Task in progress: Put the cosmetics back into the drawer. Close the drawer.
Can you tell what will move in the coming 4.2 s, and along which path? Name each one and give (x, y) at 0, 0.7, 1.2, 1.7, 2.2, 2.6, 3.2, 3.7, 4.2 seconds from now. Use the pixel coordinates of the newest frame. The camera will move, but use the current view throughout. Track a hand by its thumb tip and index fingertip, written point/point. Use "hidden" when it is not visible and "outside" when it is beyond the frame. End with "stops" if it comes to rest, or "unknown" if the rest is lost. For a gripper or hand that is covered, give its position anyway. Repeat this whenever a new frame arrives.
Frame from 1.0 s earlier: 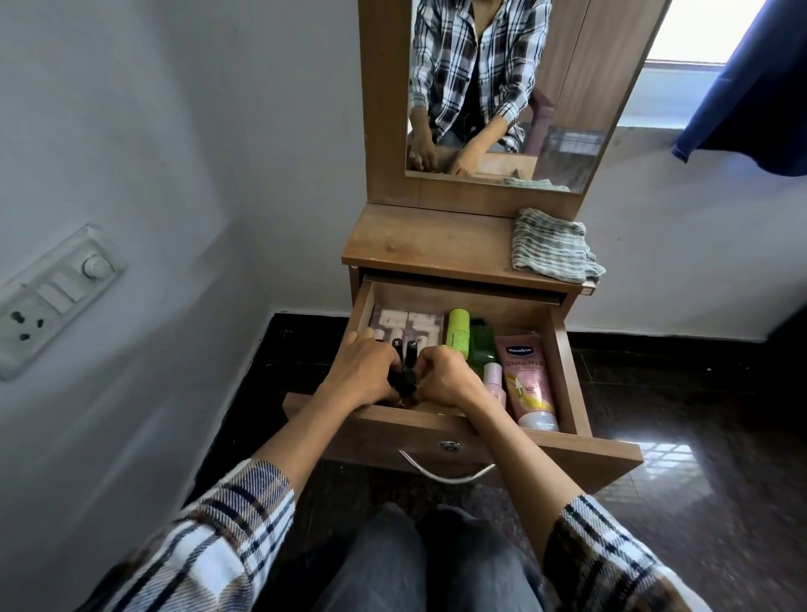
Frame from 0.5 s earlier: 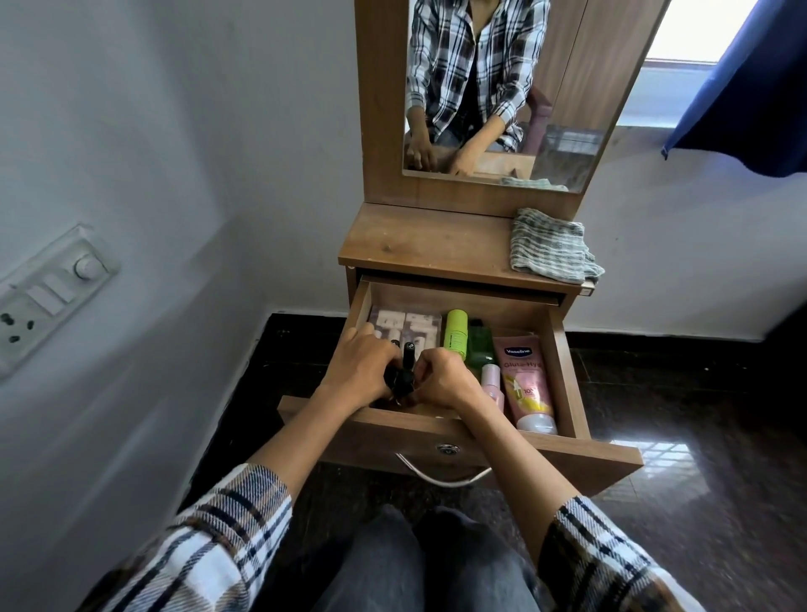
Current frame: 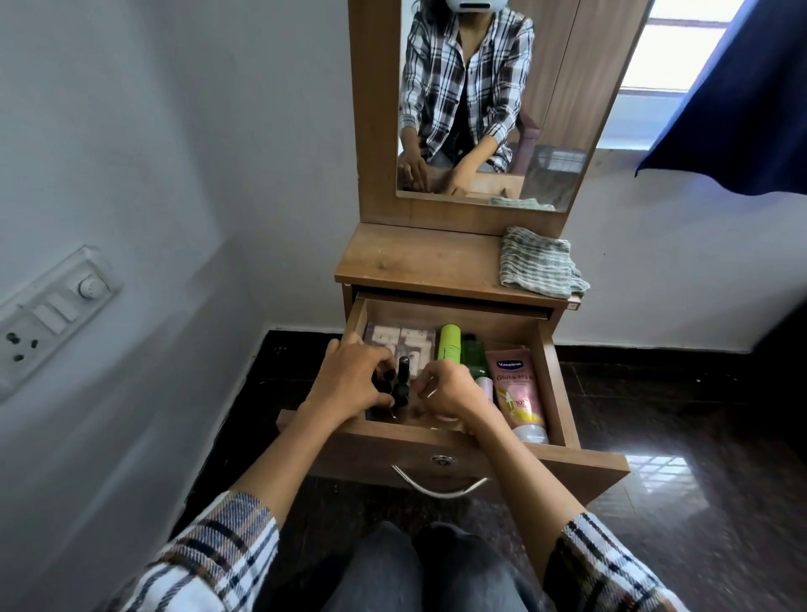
wooden drawer: (446, 424) (446, 435) (443, 430) (443, 430) (446, 406) (447, 382) (448, 340) (447, 324) (448, 322)
left hand: (401, 391)/(397, 357) (303, 436)/(297, 402) (303, 436)/(299, 415) (316, 438)/(299, 421) (325, 401)/(310, 394) (329, 367)/(324, 362) (341, 320)/(338, 306) (349, 296)/(333, 289) (346, 291)/(339, 284)
right hand: (424, 401)/(420, 394) (599, 494)/(607, 461) (591, 511)/(586, 496) (608, 468)/(593, 466) (605, 437)/(588, 439) (589, 401)/(577, 404) (572, 354)/(561, 346) (553, 316)/(571, 313) (553, 315)/(567, 314)

